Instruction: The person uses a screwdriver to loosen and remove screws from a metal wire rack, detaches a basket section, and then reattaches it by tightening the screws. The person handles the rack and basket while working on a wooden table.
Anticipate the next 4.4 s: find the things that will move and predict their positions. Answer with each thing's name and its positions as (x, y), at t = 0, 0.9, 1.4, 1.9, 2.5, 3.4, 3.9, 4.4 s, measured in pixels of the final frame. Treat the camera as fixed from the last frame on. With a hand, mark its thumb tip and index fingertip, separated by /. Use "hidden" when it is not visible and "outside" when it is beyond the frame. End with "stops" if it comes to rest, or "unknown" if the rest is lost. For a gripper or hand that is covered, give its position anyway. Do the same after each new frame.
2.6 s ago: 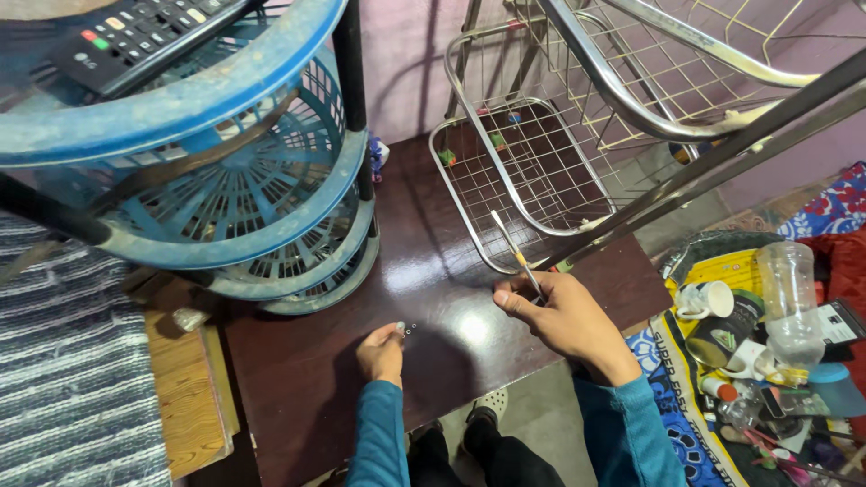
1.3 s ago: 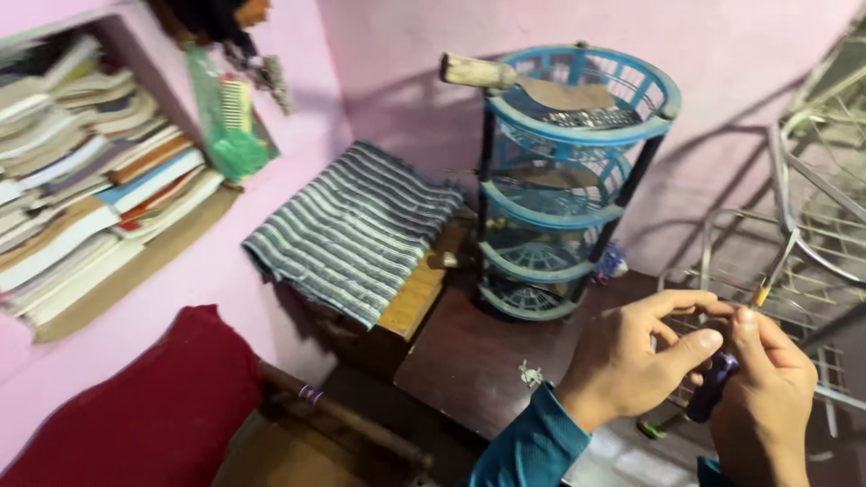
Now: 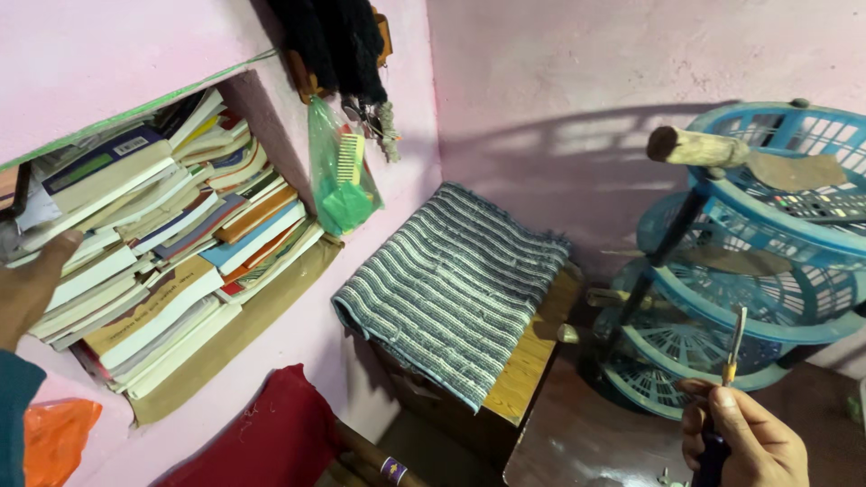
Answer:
purple-handled screwdriver: (724, 392) (718, 396) (833, 443) outside outside hidden hidden hidden
left hand: (75, 239)/(77, 270) (162, 287)/(60, 275) outside/(810, 406) outside unknown
right hand: (720, 395)/(688, 388) (717, 391)/(677, 386) (835, 461)/(792, 419) outside outside unknown

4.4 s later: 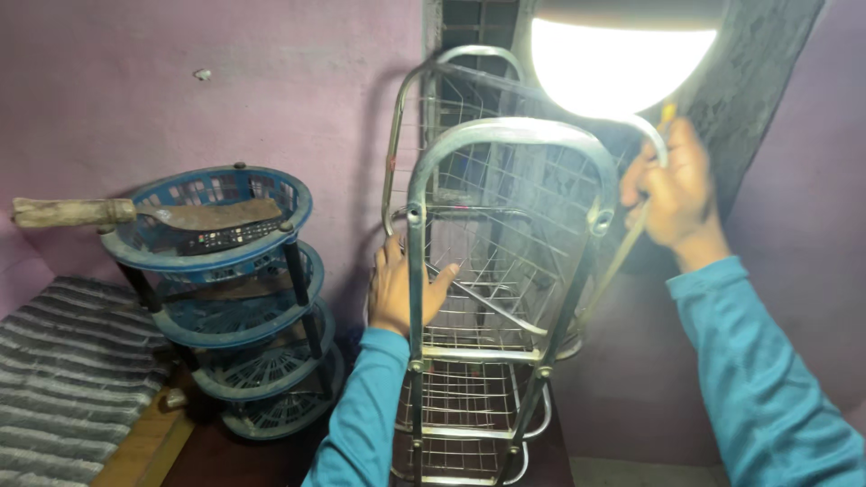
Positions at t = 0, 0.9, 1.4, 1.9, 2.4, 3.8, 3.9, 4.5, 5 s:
purple-handled screwdriver: (662, 142) outside outside outside outside outside outside outside outside
metal wire basket: (521, 196) (709, 182) (849, 277) (780, 479) outside outside outside outside outside
left hand: (454, 269)/(415, 229) (495, 321)/(490, 321) (633, 380)/(571, 336) (524, 462)/(548, 458) (410, 442)/(437, 423) outside outside outside outside
right hand: (651, 163)/(650, 150) outside outside outside outside outside outside outside outside

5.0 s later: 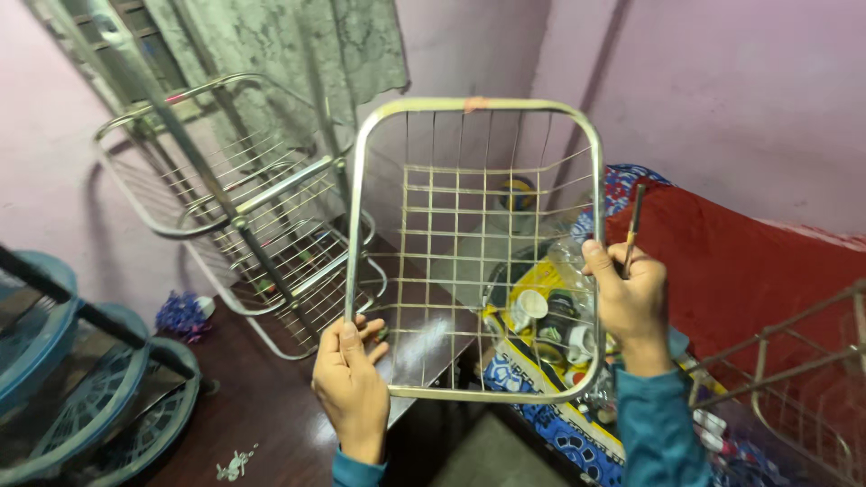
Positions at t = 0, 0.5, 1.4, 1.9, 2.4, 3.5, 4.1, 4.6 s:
purple-handled screwdriver: (626, 264) (785, 312) outside outside outside (342, 288) (363, 298) (354, 293)
metal wire basket: (475, 250) (571, 244) outside outside outside hidden hidden hidden
left hand: (346, 323)/(361, 315) (434, 300)/(451, 285) outside outside (817, 329)/(775, 263) (265, 292)/(262, 276) (303, 267)/(329, 288) (301, 270)/(321, 295)
right hand: (590, 247)/(588, 272) (751, 306)/(731, 266) outside outside outside (341, 326)/(345, 277) (372, 341)/(373, 308) (363, 335)/(364, 300)

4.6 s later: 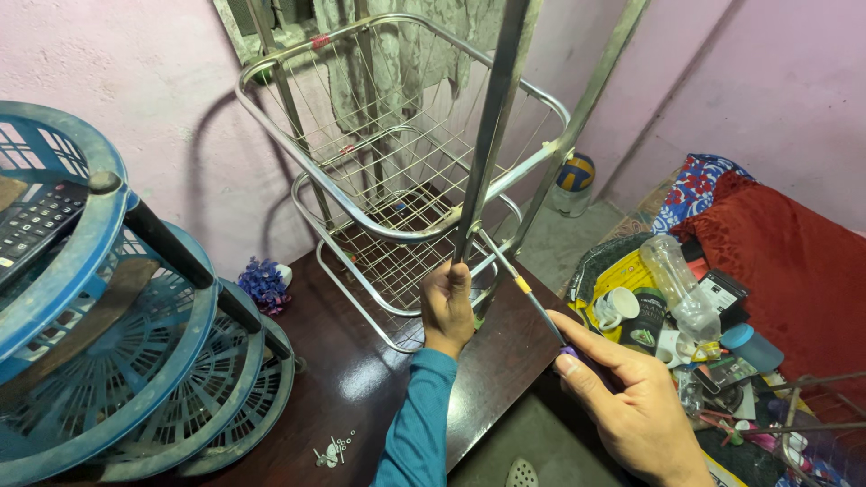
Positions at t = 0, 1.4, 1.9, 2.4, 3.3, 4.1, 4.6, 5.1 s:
purple-handled screwdriver: (541, 311) (554, 310) (549, 308) (550, 307) (550, 300) (550, 302) (555, 303) (566, 327)
left hand: (459, 272)/(456, 297) (472, 235)/(495, 240) (478, 239)/(491, 252) (480, 238)/(490, 251) (463, 266)/(471, 270) (463, 265)/(471, 277) (464, 266)/(468, 280) (459, 273)/(443, 272)
right hand: (562, 366)/(550, 320) (583, 366)/(574, 319) (576, 366)/(567, 316) (575, 368)/(568, 317) (579, 338)/(548, 299) (582, 341)/(544, 304) (571, 349)/(563, 294) (613, 380)/(589, 345)

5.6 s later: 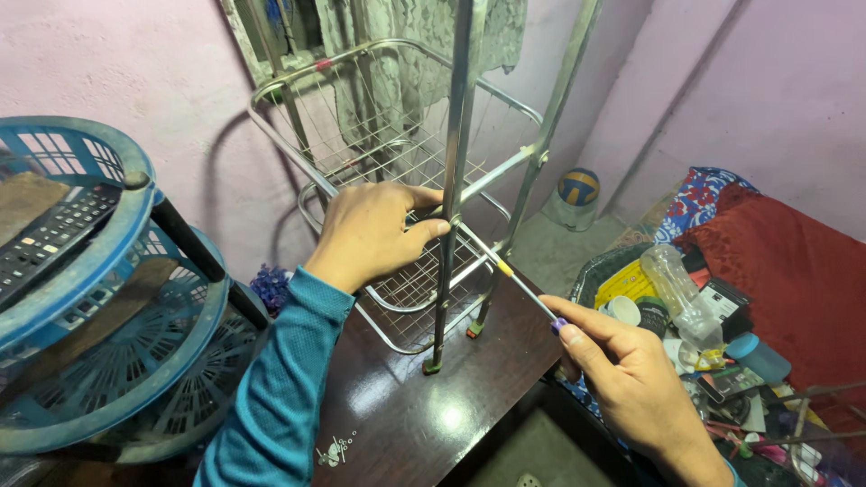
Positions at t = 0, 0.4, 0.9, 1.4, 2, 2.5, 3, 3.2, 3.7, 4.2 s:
purple-handled screwdriver: (532, 294) (530, 294) (529, 282) (532, 286) (536, 291) (531, 291) (533, 284) (538, 283) (539, 283) (511, 249)
left hand: (439, 229)/(442, 207) (449, 240)/(443, 208) (451, 238)/(440, 207) (454, 239)/(443, 205) (441, 233)/(446, 204) (437, 204)/(437, 204) (442, 196)/(426, 207) (438, 194)/(420, 212) (433, 183)/(422, 209) (450, 182)/(422, 212)
right hand: (564, 334)/(540, 304) (565, 332)/(543, 303) (562, 315)/(541, 289) (566, 320)/(542, 295) (560, 319)/(532, 282) (550, 315)/(528, 301) (558, 325)/(547, 287) (546, 317)/(547, 284) (562, 319)/(560, 292) (522, 265)/(498, 268)

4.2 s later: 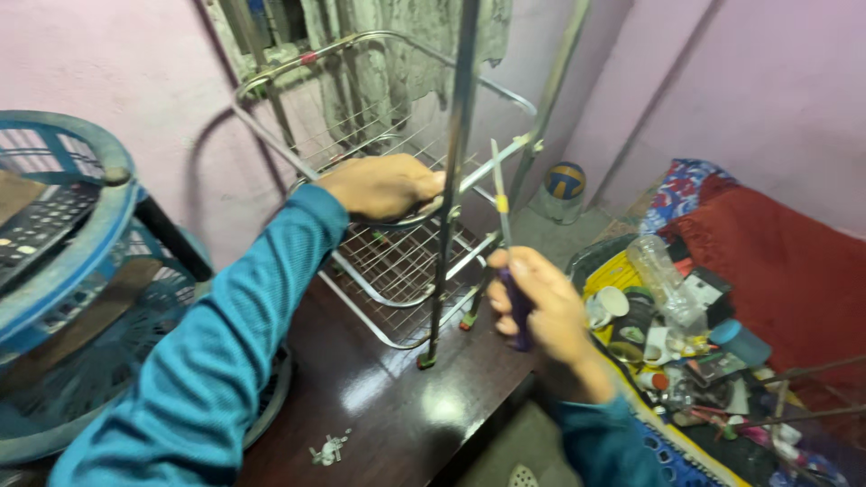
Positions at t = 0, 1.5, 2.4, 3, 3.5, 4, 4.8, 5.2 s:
purple-handled screwdriver: (507, 243) (488, 209) (493, 247) (485, 306) (526, 296) (540, 281) (523, 291) (524, 296)
left hand: (444, 178)/(417, 210) (431, 149)/(425, 152) (395, 298)/(392, 289) (356, 445)/(352, 442) (361, 354)/(355, 362) (444, 233)/(418, 229) (460, 218)/(444, 198) (460, 212)/(445, 187)
right hand: (519, 260)/(495, 263) (478, 223)/(469, 225) (484, 272)/(476, 271) (478, 329)/(471, 327) (517, 307)/(508, 328) (544, 304)/(527, 287) (544, 312)/(525, 286) (551, 320)/(529, 295)

